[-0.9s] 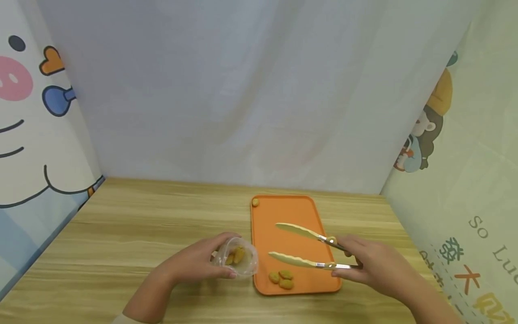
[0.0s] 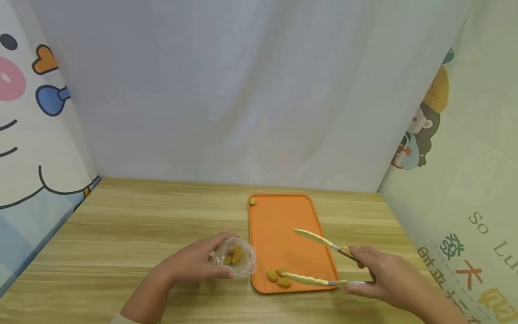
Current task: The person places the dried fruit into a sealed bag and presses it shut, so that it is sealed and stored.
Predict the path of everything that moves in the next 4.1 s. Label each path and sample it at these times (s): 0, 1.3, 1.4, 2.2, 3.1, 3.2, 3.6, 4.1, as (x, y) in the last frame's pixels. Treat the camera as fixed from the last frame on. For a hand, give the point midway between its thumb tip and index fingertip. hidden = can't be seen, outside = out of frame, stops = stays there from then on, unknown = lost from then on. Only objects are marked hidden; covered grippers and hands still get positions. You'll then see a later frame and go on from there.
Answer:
yellow and metal tongs: (332, 264) (331, 286) (331, 288) (327, 283) (324, 281) (324, 281) (324, 274) (324, 266)
yellow dried fruit: (284, 283) (284, 283) (284, 283) (284, 282) (283, 281) (282, 281) (281, 271) (281, 259)
right hand: (337, 266) (336, 288) (336, 288) (337, 287) (333, 283) (333, 283) (332, 279) (333, 269)

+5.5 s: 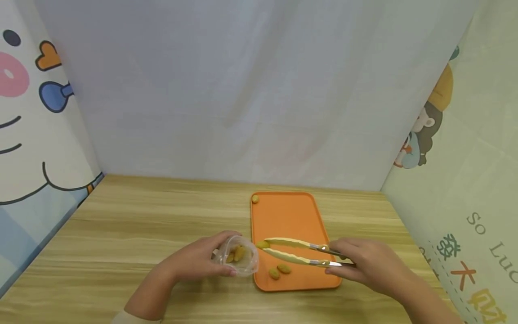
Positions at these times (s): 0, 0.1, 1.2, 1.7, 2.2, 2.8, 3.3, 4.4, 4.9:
yellow and metal tongs: (311, 254) (309, 254) (290, 256) (289, 254) (294, 246) (313, 247) (324, 254) (326, 267) (324, 269)
yellow dried fruit: (264, 245) (261, 245) (242, 251) (236, 260) (232, 260) stops
right hand: (320, 258) (319, 258) (300, 259) (299, 258) (306, 252) (323, 254) (331, 258) (331, 269) (329, 272)

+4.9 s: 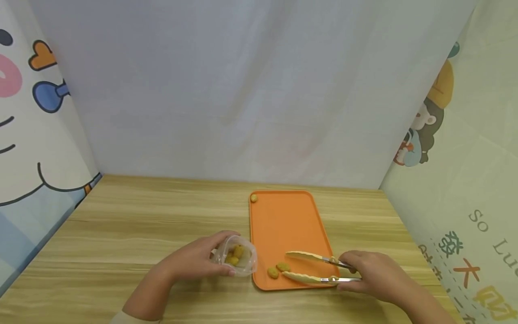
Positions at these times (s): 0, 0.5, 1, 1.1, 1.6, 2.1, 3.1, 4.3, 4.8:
yellow and metal tongs: (325, 269) (324, 271) (323, 270) (324, 268) (323, 260) (321, 258) (301, 253) (283, 252) (289, 250)
yellow dried fruit: (283, 266) (284, 264) (284, 264) (284, 261) (282, 250) (278, 247) (252, 245) (239, 251) hidden
right hand: (331, 272) (332, 274) (332, 272) (333, 271) (332, 266) (330, 264) (311, 259) (294, 257) (301, 255)

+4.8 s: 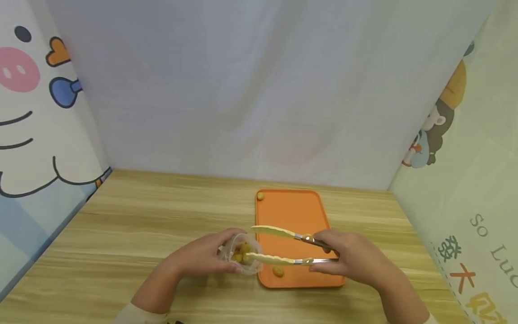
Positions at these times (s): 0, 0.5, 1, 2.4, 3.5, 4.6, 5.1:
yellow and metal tongs: (295, 248) (312, 238) (322, 244) (317, 267) (319, 255) (316, 247) (310, 249)
yellow dried fruit: (278, 271) (278, 271) (278, 271) (278, 271) (280, 252) (275, 240) (265, 242)
right hand: (306, 254) (321, 245) (326, 249) (324, 266) (325, 256) (322, 250) (316, 250)

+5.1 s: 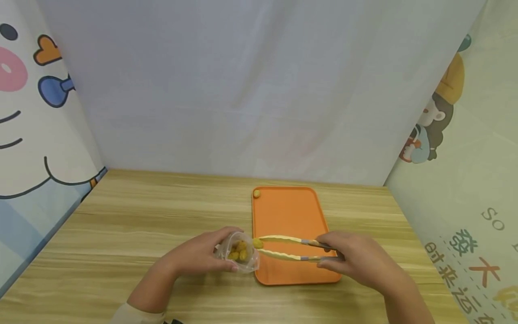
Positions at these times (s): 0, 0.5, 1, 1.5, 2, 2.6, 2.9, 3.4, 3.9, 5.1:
yellow and metal tongs: (303, 249) (295, 253) (288, 256) (287, 257) (302, 239) (313, 222) (314, 217) (312, 209) (304, 204) (287, 199)
yellow dried fruit: (257, 243) (249, 248) (241, 251) (241, 252) hidden hidden hidden hidden hidden hidden
right hand: (310, 250) (303, 254) (296, 257) (295, 257) (309, 244) (318, 224) (316, 221) (312, 212) (303, 205) (293, 204)

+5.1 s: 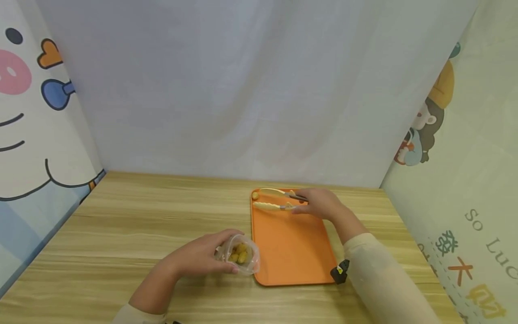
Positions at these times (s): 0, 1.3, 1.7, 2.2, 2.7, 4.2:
yellow and metal tongs: (284, 200) (283, 200) (286, 199) (291, 201) (296, 207) (310, 229)
yellow dried fruit: (255, 195) (254, 197) (257, 196) (261, 198) (265, 203) (272, 222)
right hand: (289, 205) (285, 199) (289, 199) (295, 202) (301, 211) (315, 231)

